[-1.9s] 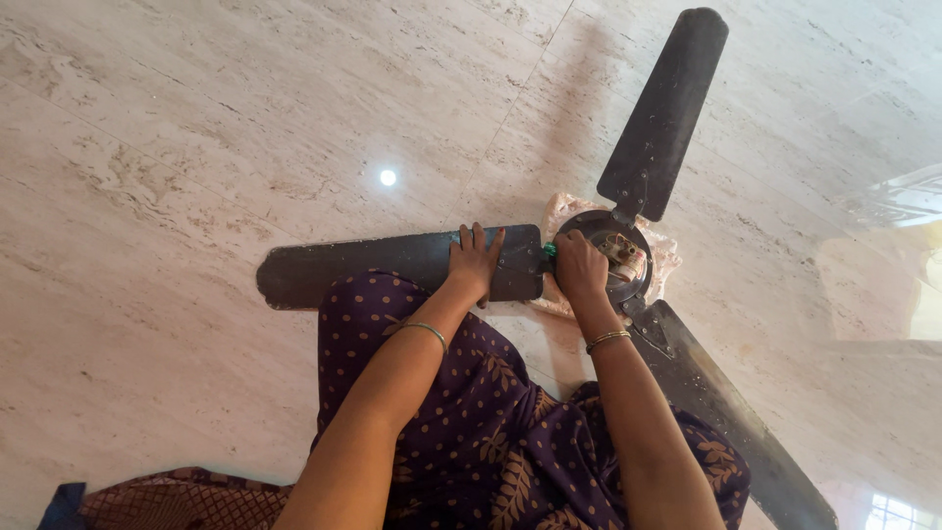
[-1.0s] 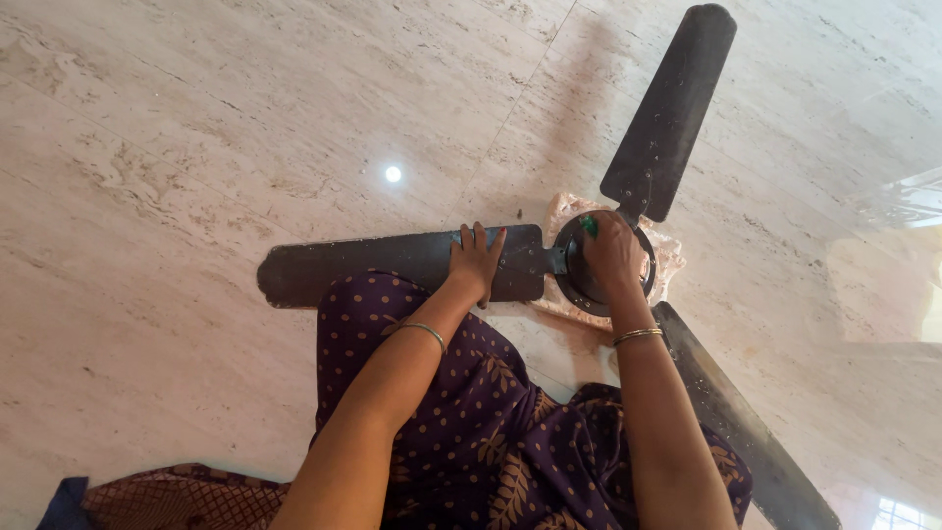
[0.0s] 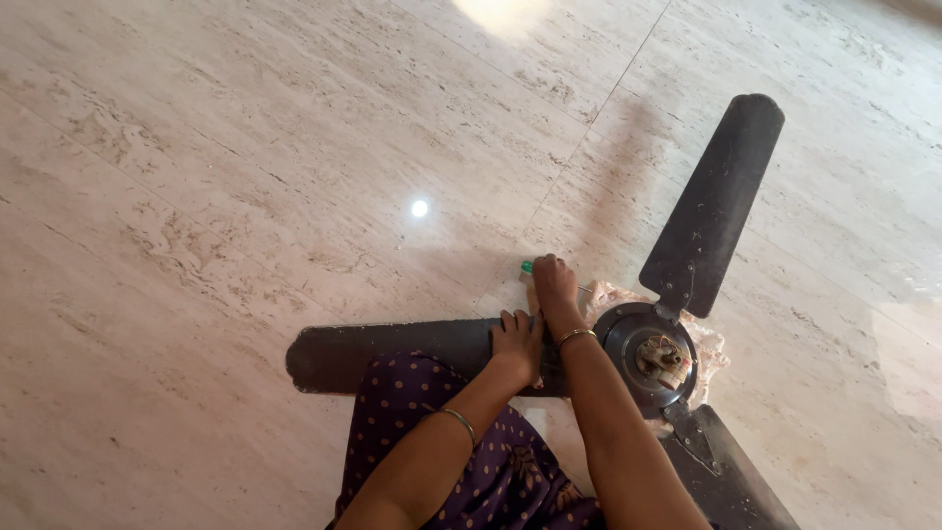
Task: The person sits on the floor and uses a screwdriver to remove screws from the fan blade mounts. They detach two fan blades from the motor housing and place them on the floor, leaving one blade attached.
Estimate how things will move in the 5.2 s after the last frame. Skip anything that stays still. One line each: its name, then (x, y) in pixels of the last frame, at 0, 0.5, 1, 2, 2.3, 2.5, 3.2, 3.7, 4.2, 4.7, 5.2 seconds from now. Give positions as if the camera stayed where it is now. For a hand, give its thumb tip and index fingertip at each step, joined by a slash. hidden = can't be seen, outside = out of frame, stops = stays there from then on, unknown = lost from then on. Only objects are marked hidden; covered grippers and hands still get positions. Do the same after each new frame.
green-handled screwdriver: (528, 268) (618, 338) (773, 425) (616, 356) (606, 353) (611, 346) (595, 345) (598, 347) (589, 348) (600, 346) (739, 366)
dark brown fan blade: (430, 350) (444, 352) (468, 378) (453, 355) (447, 355) (441, 351) (428, 337) stops
left hand: (539, 385)/(537, 307) (541, 382)/(546, 308) (525, 406)/(527, 331) (509, 381)/(525, 314) (498, 370)/(530, 308) (498, 373)/(535, 304) (487, 372)/(537, 302) (486, 372)/(537, 302) (485, 375)/(536, 304) (483, 377)/(534, 306) (477, 380)/(526, 303)
right hand: (545, 271)/(543, 270) (591, 332)/(584, 324) (742, 409)/(743, 400) (606, 358)/(617, 349) (600, 357)/(613, 351) (601, 351)/(613, 344) (592, 351)/(599, 342) (596, 354)/(603, 340) (594, 352)/(599, 342) (615, 351)/(610, 338) (716, 367)/(721, 364)

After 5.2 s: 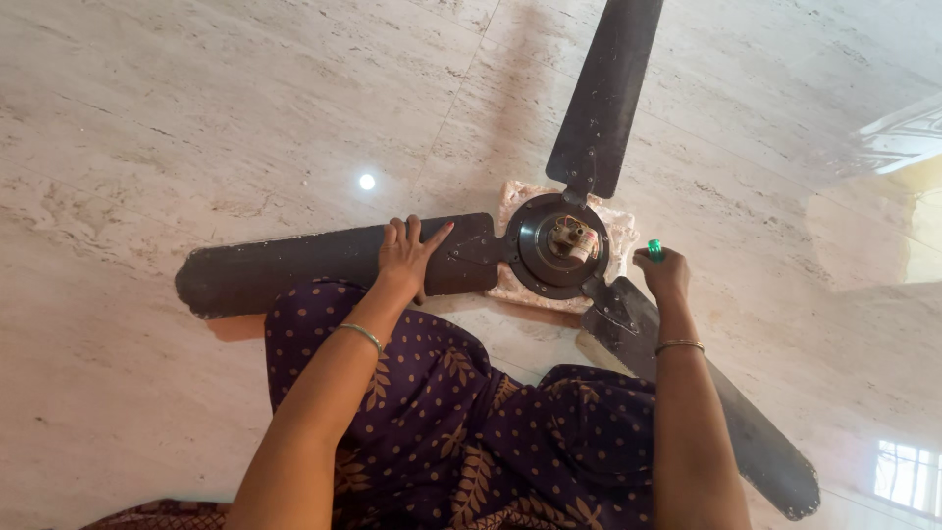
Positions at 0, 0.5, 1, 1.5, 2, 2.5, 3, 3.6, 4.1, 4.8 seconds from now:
green-handled screwdriver: (655, 252) (670, 258) (573, 316) (506, 357) (508, 358) (604, 339) (610, 339) (667, 318) (634, 303) (632, 295)
dark brown fan blade: (341, 265) (339, 263) (333, 257) (339, 248) (362, 218) stops
left hand: (414, 305)/(449, 224) (413, 300)/(435, 213) (410, 254)/(384, 166) (417, 232)/(377, 160) (469, 227)/(456, 159) (499, 306)/(501, 290) (503, 306)/(505, 304) (506, 313)/(510, 299) (513, 324)/(527, 274) (517, 332)/(529, 274)
right hand: (636, 257)/(640, 253) (651, 261)/(652, 254) (567, 311)/(570, 299) (509, 362)/(505, 330) (511, 363)/(506, 334) (599, 355)/(609, 328) (614, 359)/(620, 336) (644, 303)/(645, 306) (613, 290)/(618, 294) (605, 284)/(620, 294)

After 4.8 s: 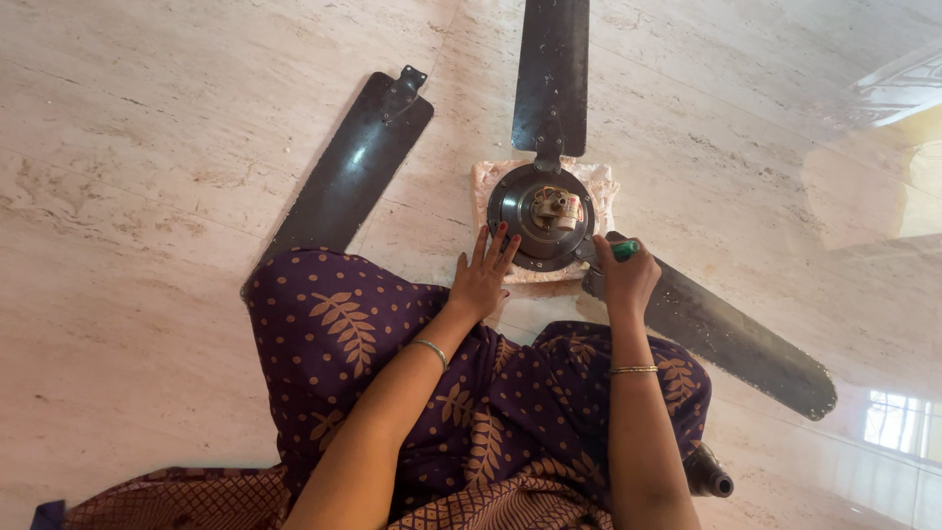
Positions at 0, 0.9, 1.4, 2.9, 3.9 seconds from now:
green-handled screwdriver: (621, 249) (605, 240) (613, 232) (603, 242) (604, 234)
right hand: (594, 239)/(609, 249) (587, 238)/(597, 232) (595, 236)/(617, 219) (604, 237)/(613, 217) (593, 237)/(604, 210)

